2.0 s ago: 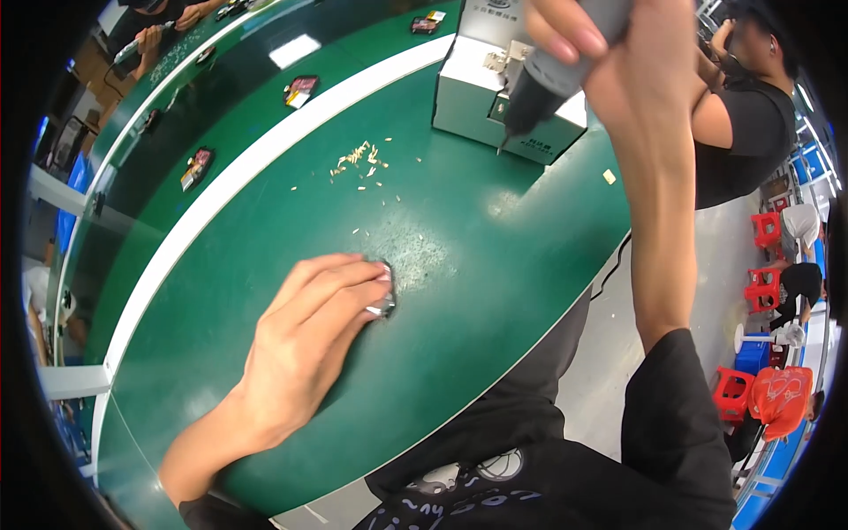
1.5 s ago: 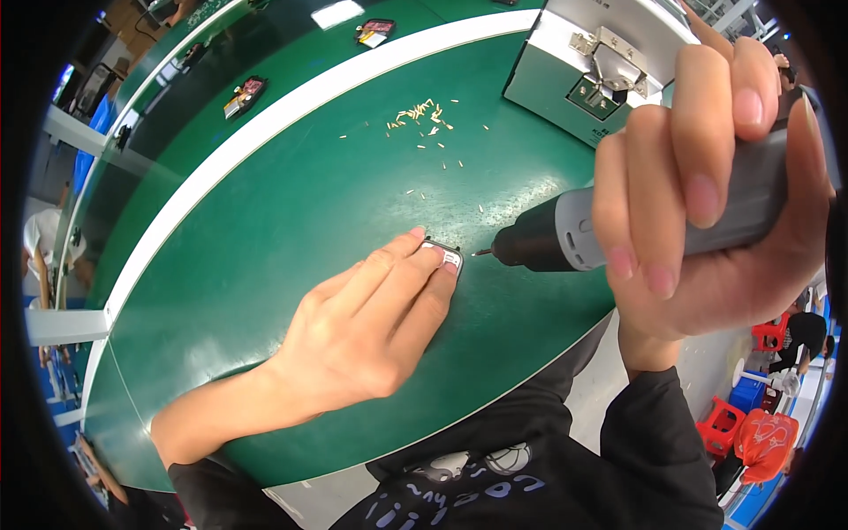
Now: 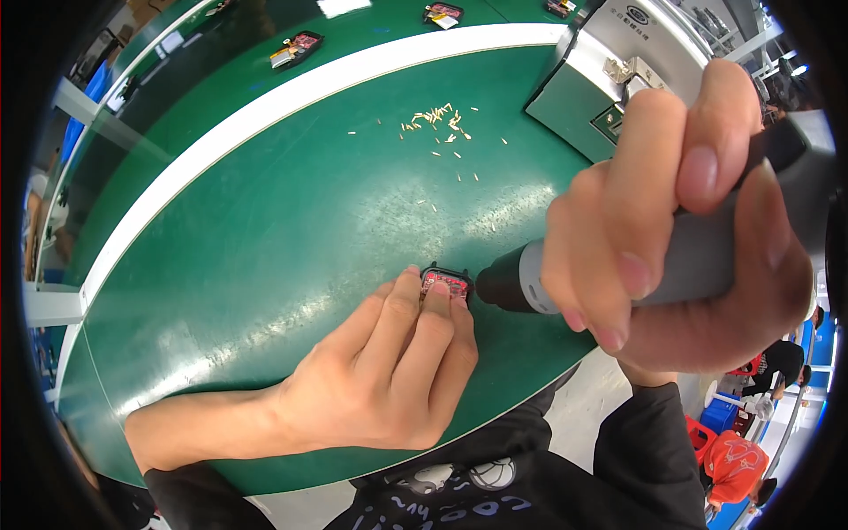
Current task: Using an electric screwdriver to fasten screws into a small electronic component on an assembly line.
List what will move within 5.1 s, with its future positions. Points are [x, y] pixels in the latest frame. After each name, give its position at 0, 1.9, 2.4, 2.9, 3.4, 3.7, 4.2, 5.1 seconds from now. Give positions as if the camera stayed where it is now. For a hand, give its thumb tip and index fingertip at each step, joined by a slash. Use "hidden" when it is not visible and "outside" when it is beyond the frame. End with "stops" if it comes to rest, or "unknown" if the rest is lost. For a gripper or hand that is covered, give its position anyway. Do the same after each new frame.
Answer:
grey electric screwdriver: [676, 245] [741, 188] hidden hidden hidden [753, 309] [751, 264] [683, 254]
small black and pink component: [445, 286] [307, 48] stops
small black and pink component: hidden hidden hidden hidden [109, 369] [289, 302] [458, 286] [450, 273]
left hand: [430, 318]/[432, 306] [83, 233]/[82, 238] [76, 339]/[78, 347] [66, 309]/[61, 303] [131, 363]/[114, 346] [293, 317]/[312, 268] [415, 309]/[444, 272] [413, 311]/[440, 280]
right hand: [775, 189]/[731, 189] [753, 76]/[733, 79] unknown

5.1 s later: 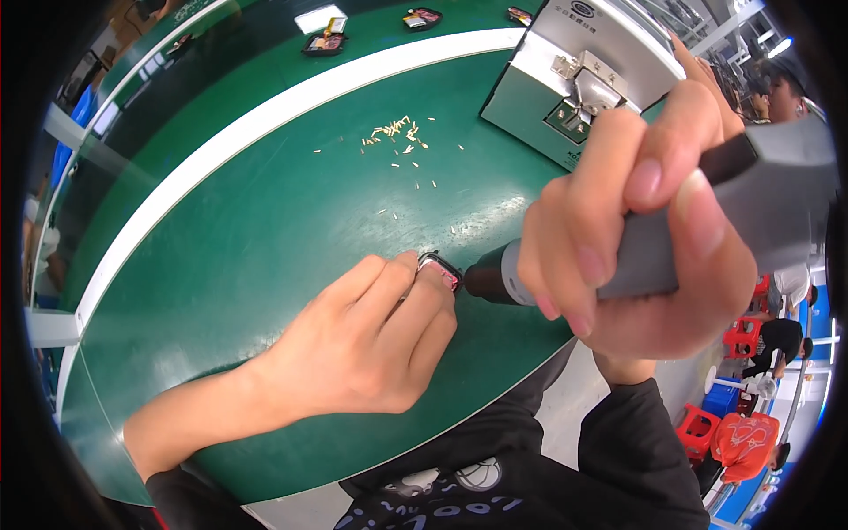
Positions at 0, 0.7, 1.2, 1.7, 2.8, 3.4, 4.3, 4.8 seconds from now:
grey electric screwdriver: [662, 232] [704, 225] [798, 216] [811, 184] [750, 39] outside [730, 74] [660, 109]
small black and pink component: [439, 274] [438, 277] outside stops
small black and pink component: outside outside outside hidden [334, 273] [365, 270] [387, 266] [385, 269]
left hand: [405, 317]/[429, 284] [410, 325]/[419, 300] [299, 14]/[291, 5] outside [295, 305]/[322, 256] [345, 300]/[365, 263] [365, 298]/[377, 269] [365, 306]/[367, 282]
right hand: [722, 172]/[672, 166] [571, 220]/[596, 210] [802, 177]/[786, 181] unknown

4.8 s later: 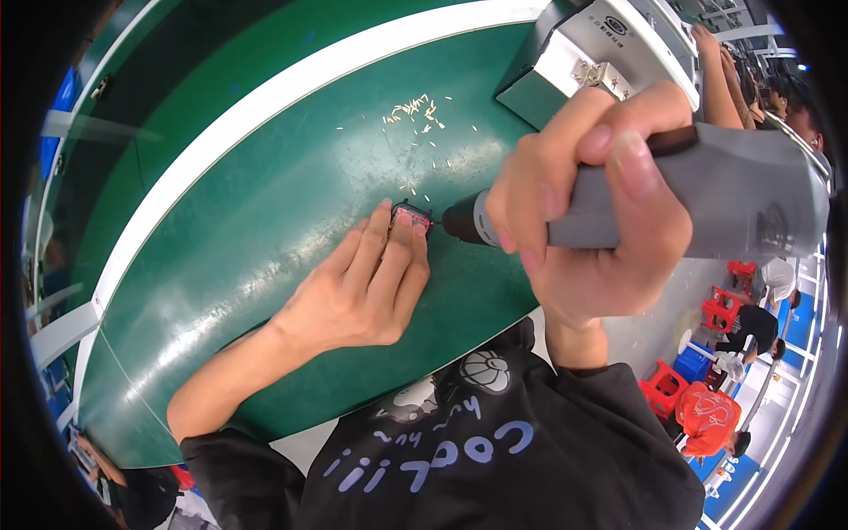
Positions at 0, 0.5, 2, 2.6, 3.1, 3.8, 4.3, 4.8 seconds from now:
grey electric screwdriver: [643, 199] [622, 184] [741, 233] [734, 224] [784, 204] [760, 78] [692, 229] [619, 230]
small black and pink component: [411, 221] [410, 221] outside stops
small black and pink component: hidden hidden outside outside outside [317, 239] [392, 230] [397, 232]
left hand: [396, 254]/[400, 235] [399, 252]/[401, 234] [150, 50]/[134, 44] outside outside [295, 267]/[309, 225] [375, 264]/[393, 231] [380, 271]/[391, 241]
right hand: [641, 148]/[599, 139] [567, 141]/[547, 142] [764, 214]/[745, 204] [765, 205]/[745, 196] [798, 179]/[782, 172] [727, 20]/[716, 39] [732, 180]/[689, 169] [618, 175]/[578, 175]

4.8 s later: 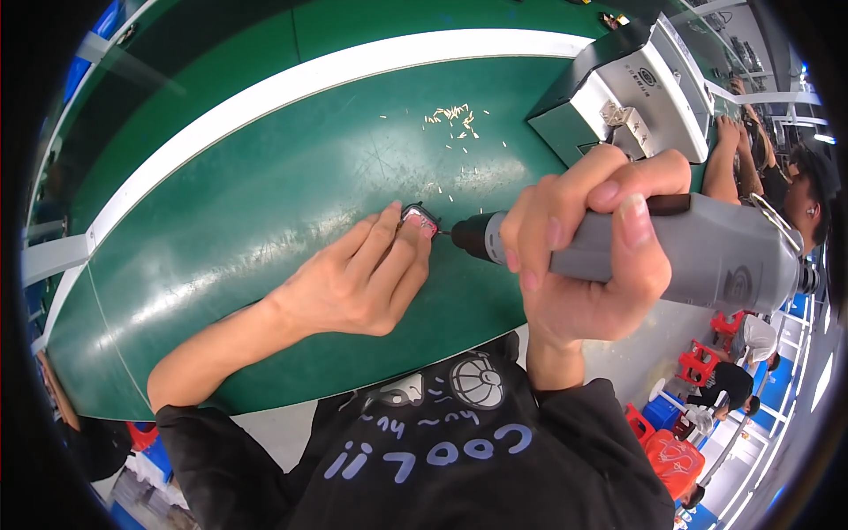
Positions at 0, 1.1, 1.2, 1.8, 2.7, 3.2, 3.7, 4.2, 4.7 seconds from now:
grey electric screwdriver: [636, 245] [620, 241] [620, 241] [612, 260] [765, 262] [789, 233] [794, 172] [773, 171] [688, 258]
small black and pink component: [420, 223] [423, 223] [423, 222] [426, 226] outside stops
small black and pink component: outside outside outside outside outside [211, 43] [260, 164] [350, 238] [415, 234]
left hand: [395, 257]/[413, 230] [404, 253]/[416, 231] [405, 253]/[417, 230] [410, 267]/[414, 236] [302, 4]/outside [171, 11]/[169, 1] [274, 184]/[266, 149] [322, 265]/[350, 226] [393, 259]/[415, 235]
right hand: [642, 201]/[611, 195] [600, 198]/[582, 191] [598, 198]/[582, 191] [517, 230]/[544, 216] [792, 252]/[776, 238] [820, 235]/[803, 214] [801, 136]/[783, 125] [763, 119]/[754, 124] [749, 249]/[719, 220]

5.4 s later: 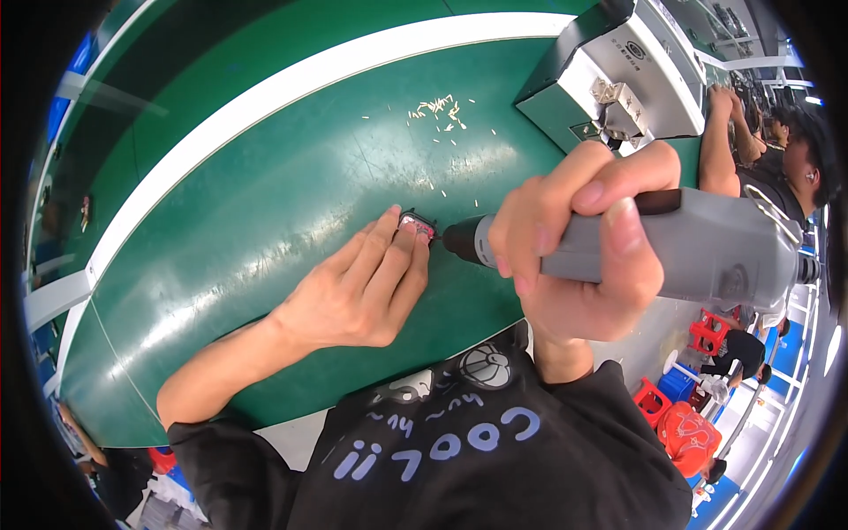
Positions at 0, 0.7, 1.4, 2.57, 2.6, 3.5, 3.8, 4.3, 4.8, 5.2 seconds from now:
grey electric screwdriver: [633, 245] [604, 253] [732, 243] [752, 126] [751, 125] [746, 109] [747, 116] [750, 128] [735, 111] [701, 177]
small black and pink component: [416, 228] [430, 225] [253, 44] stops
small black and pink component: [86, 212] [86, 212] hidden [411, 226] stops
left hand: [397, 256]/[409, 236] [399, 278]/[407, 256] [119, 149]/[107, 126] [400, 257]/[415, 222] [399, 257]/[414, 222] [389, 251]/[408, 226] [393, 249]/[409, 226] [398, 247]/[411, 227] [398, 247]/[410, 227] [392, 252]/[412, 226]
right hand: [636, 203]/[595, 192] [557, 227]/[566, 216] [778, 248]/[757, 218] [766, 98]/[740, 81] [761, 92]/[734, 82] [754, 48]/[731, 58] [764, 63]/[732, 76] [795, 94]/[761, 87] [773, 73]/[733, 91] [773, 158]/[739, 131]

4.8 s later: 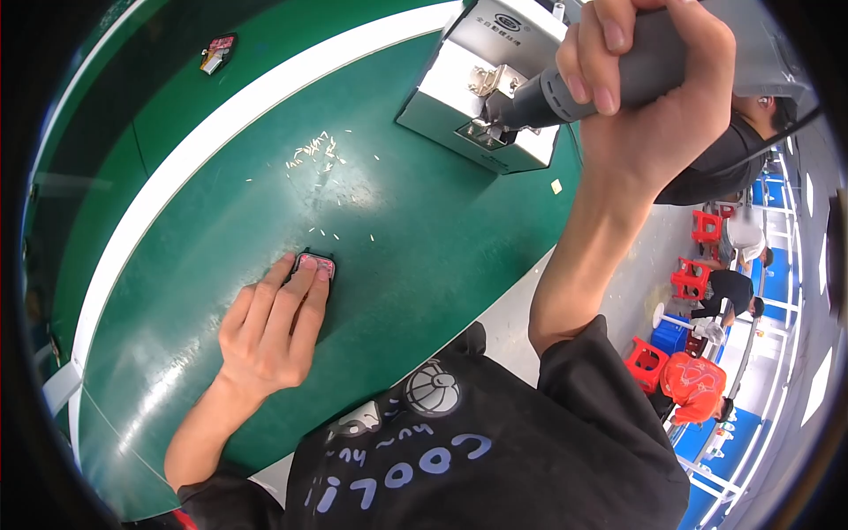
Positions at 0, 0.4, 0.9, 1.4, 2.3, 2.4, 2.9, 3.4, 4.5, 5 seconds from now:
grey electric screwdriver: [643, 64] [584, 174] [431, 294] [396, 282] [389, 286] [386, 295] [398, 282] [642, 169] [713, 106] [666, 77]
small black and pink component: [314, 269] [320, 267] [325, 266] [330, 265] [332, 262] [332, 261] [329, 261] [188, 82] stops
small black and pink component: hidden hidden hidden hidden hidden hidden [54, 329] [54, 329] [292, 283] [288, 278]
left hand: [307, 295]/[311, 275] [304, 300]/[312, 275] [306, 302]/[304, 285] [308, 305]/[303, 287] [306, 303]/[302, 286] [306, 304]/[301, 288] [307, 319]/[304, 298] [68, 234]/[49, 220] [276, 315]/[291, 274] [282, 304]/[290, 278]
right hand: outside/[635, 37] [704, 117]/[627, 92] [464, 275]/[401, 235] [405, 251]/[361, 226] [392, 256]/[365, 237] [371, 269]/[360, 247] [320, 269]/[340, 245] [771, 158]/[733, 146] [750, 64]/[708, 22] [687, 24]/[628, 2]

